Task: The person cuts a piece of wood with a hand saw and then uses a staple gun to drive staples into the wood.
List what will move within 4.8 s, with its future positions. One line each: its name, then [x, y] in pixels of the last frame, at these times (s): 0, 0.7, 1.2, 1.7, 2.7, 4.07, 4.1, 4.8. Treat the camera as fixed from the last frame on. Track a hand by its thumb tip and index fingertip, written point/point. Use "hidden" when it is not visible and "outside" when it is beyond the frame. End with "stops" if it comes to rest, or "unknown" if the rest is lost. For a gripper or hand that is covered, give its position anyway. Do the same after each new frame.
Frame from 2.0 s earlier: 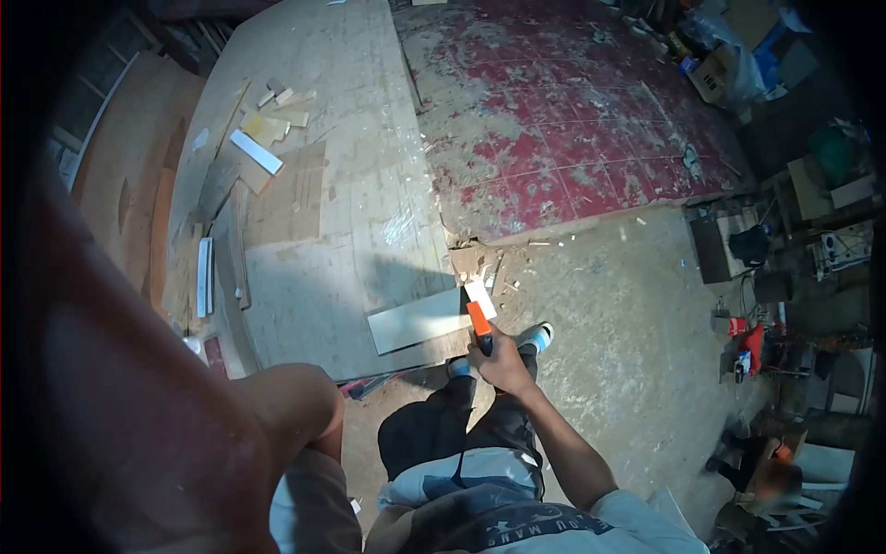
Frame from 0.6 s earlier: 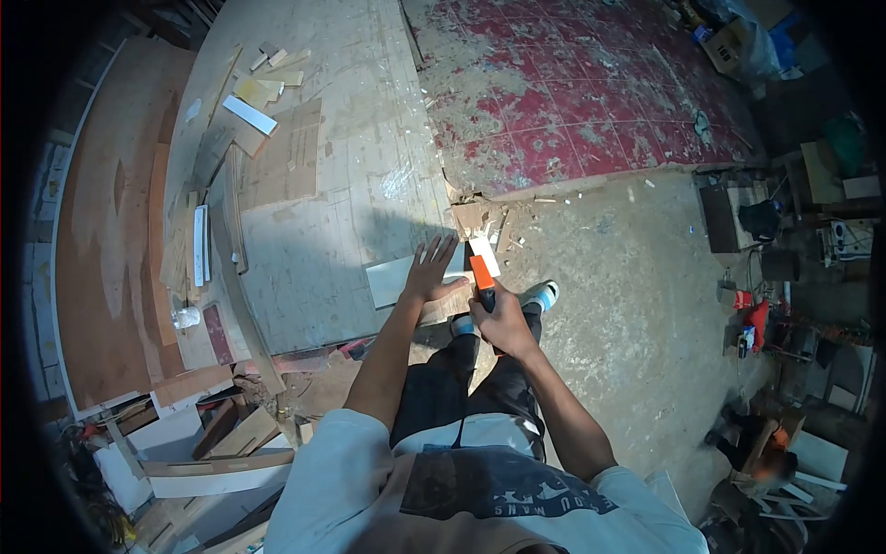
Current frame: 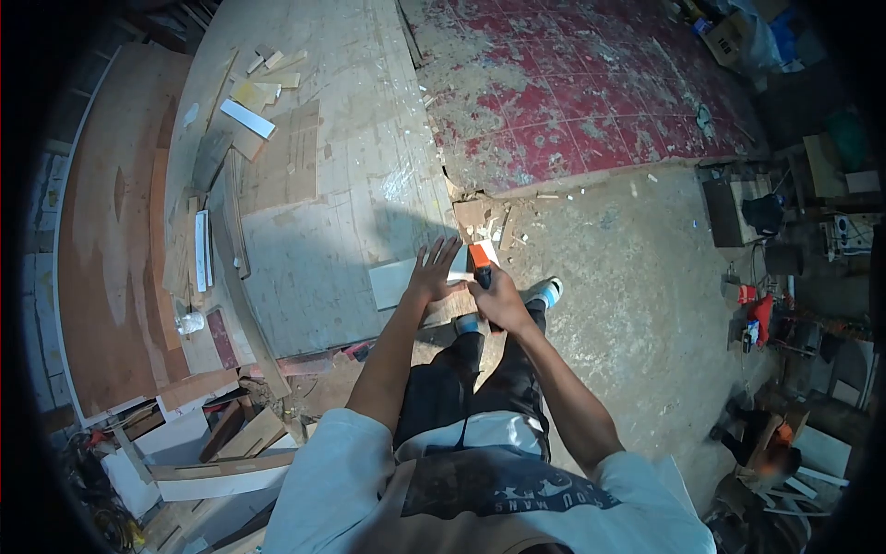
hand saw with orange and black handle: [479, 256] [483, 272] [492, 289] [490, 284] [491, 304] [479, 257] [480, 255] [471, 240]
right hand: [471, 287]/[471, 277] [475, 304]/[477, 287] [476, 320]/[482, 309] [481, 315]/[482, 303] [479, 334]/[483, 315] [474, 283]/[475, 270] [473, 283]/[475, 269] [465, 264]/[470, 255]

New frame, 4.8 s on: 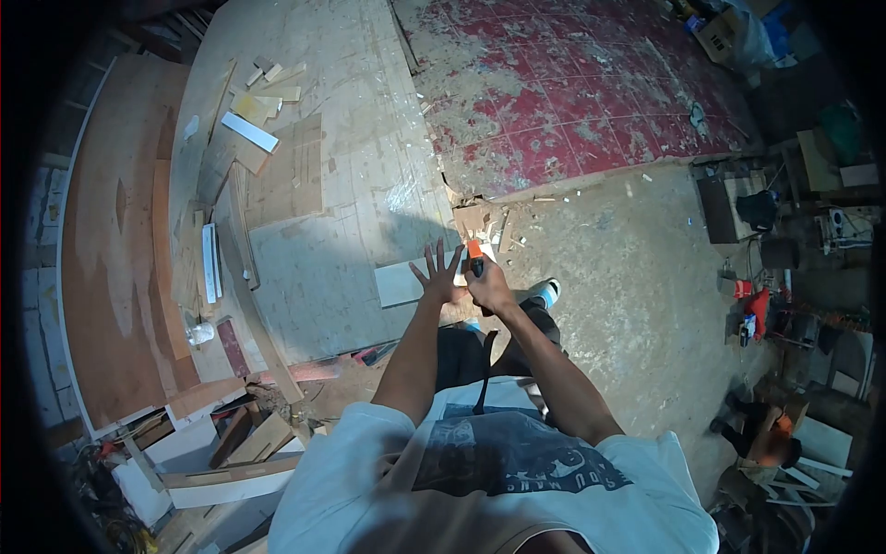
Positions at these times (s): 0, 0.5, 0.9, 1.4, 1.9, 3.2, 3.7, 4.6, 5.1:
hand saw with orange and black handle: [473, 251] [483, 271] [489, 274] [489, 284] [491, 289] [483, 258] [476, 266] [491, 288] [484, 266]
right hand: [468, 274]/[472, 264] [478, 297]/[480, 280] [479, 298]/[482, 285] [483, 306]/[483, 290] [483, 317]/[485, 300] [476, 286]/[476, 272] [472, 295]/[471, 282] [486, 317]/[486, 299] [478, 295]/[479, 283]

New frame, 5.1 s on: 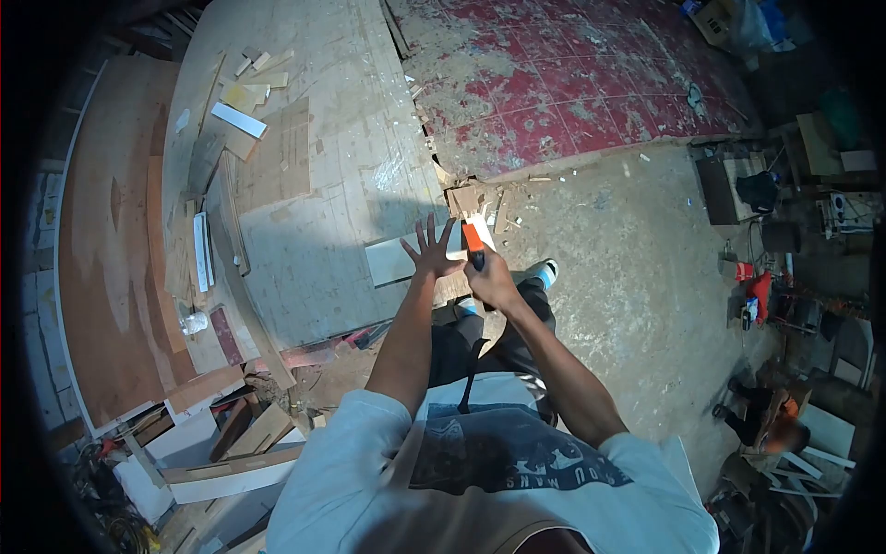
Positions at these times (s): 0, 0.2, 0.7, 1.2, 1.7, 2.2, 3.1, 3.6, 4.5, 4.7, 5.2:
hand saw with orange and black handle: [472, 238] [486, 281] [476, 248] [471, 232] [473, 234] [468, 221] [487, 273] [480, 256] [469, 234] stops
right hand: [466, 268]/[467, 256] [480, 306]/[480, 289] [470, 278]/[472, 263] [466, 257]/[466, 247] [472, 266]/[467, 253] [462, 250]/[460, 237] [481, 300]/[480, 280] [473, 287]/[476, 271] [465, 261]/[466, 246] [462, 260]/[461, 246] [448, 219]/[449, 216]

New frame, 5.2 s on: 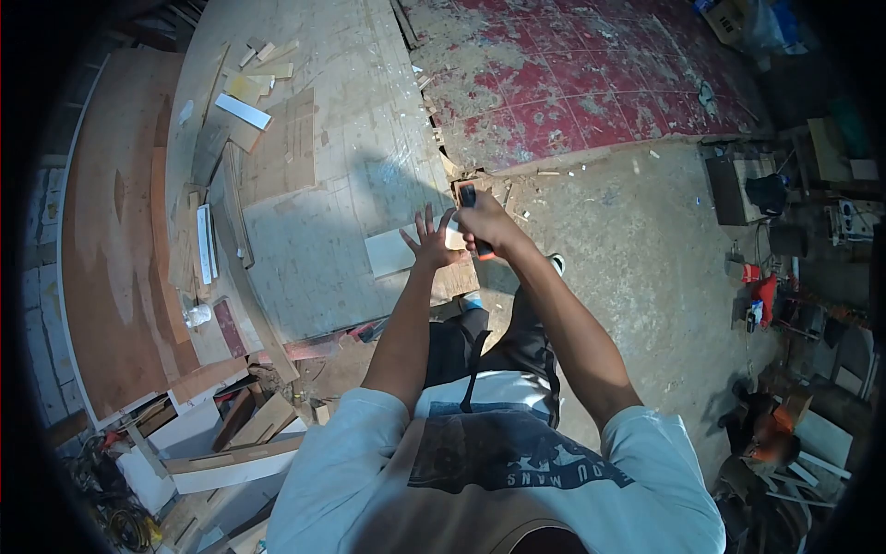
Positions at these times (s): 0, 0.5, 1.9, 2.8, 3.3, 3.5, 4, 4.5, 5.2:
hand saw with orange and black handle: [478, 233] [485, 237] [473, 228] [464, 218] [460, 213] [465, 223] [471, 216] [472, 242] [493, 292]
right hand: [456, 216]/[456, 213] [455, 214]/[457, 220] [454, 217]/[452, 217] [450, 226]/[449, 216] [453, 232]/[455, 228] [460, 249]/[458, 238] [465, 240]/[463, 233] [466, 273]/[468, 259] [486, 327]/[488, 300]

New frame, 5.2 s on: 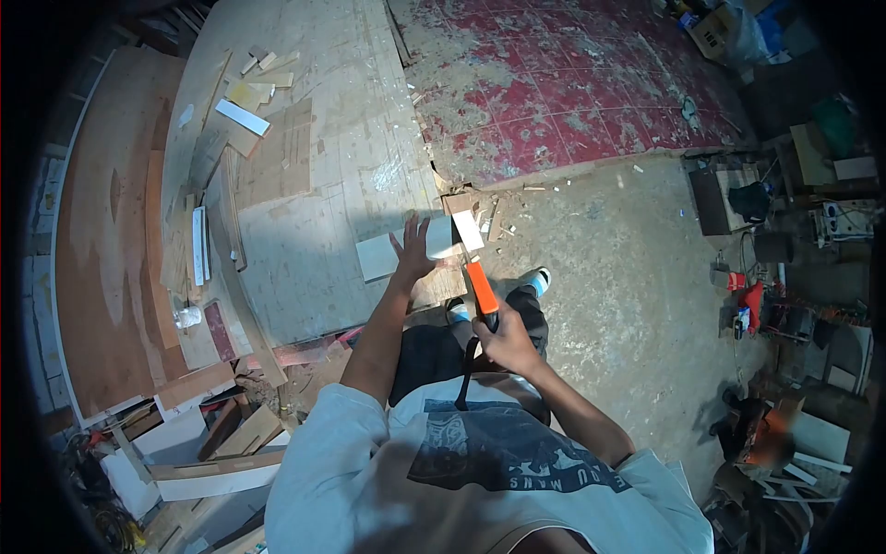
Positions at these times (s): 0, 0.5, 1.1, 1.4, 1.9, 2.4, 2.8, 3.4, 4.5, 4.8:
hand saw with orange and black handle: [480, 285] [470, 229] [466, 231] [463, 236] [464, 254] [463, 263] [466, 250] [467, 246] [469, 266] [457, 231]
left hand: [446, 264]/[428, 216] [441, 262]/[427, 220] [443, 264]/[425, 220] [443, 263]/[426, 219] [434, 239]/[429, 221] [430, 219]/[426, 218] [434, 208]/[426, 211] stops
right hand: [474, 319]/[476, 294] [446, 177]/[444, 195] [437, 183]/[439, 196] [455, 254]/[457, 250] [454, 283]/[458, 270] [454, 289]/[459, 278] [458, 278]/[462, 268] [460, 272]/[464, 262] [462, 295]/[463, 282] [454, 261]/[456, 251]

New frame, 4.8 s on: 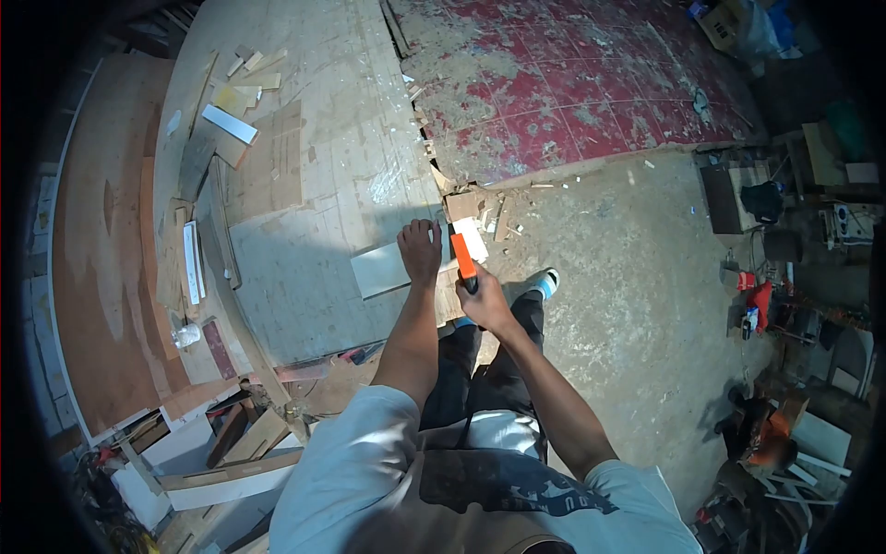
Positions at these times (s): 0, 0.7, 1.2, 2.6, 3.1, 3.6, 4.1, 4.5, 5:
hand saw with orange and black handle: [462, 255] [459, 250] [457, 248] [479, 283] [474, 242] [487, 271] [471, 277] [466, 252] [464, 258]
right hand: [460, 289]/[461, 277] [456, 283]/[456, 266] [455, 277]/[455, 265] [473, 318]/[474, 298] [466, 265]/[472, 258] [481, 307]/[481, 291] [465, 307]/[465, 285] [464, 287]/[463, 268] [463, 291]/[465, 272]

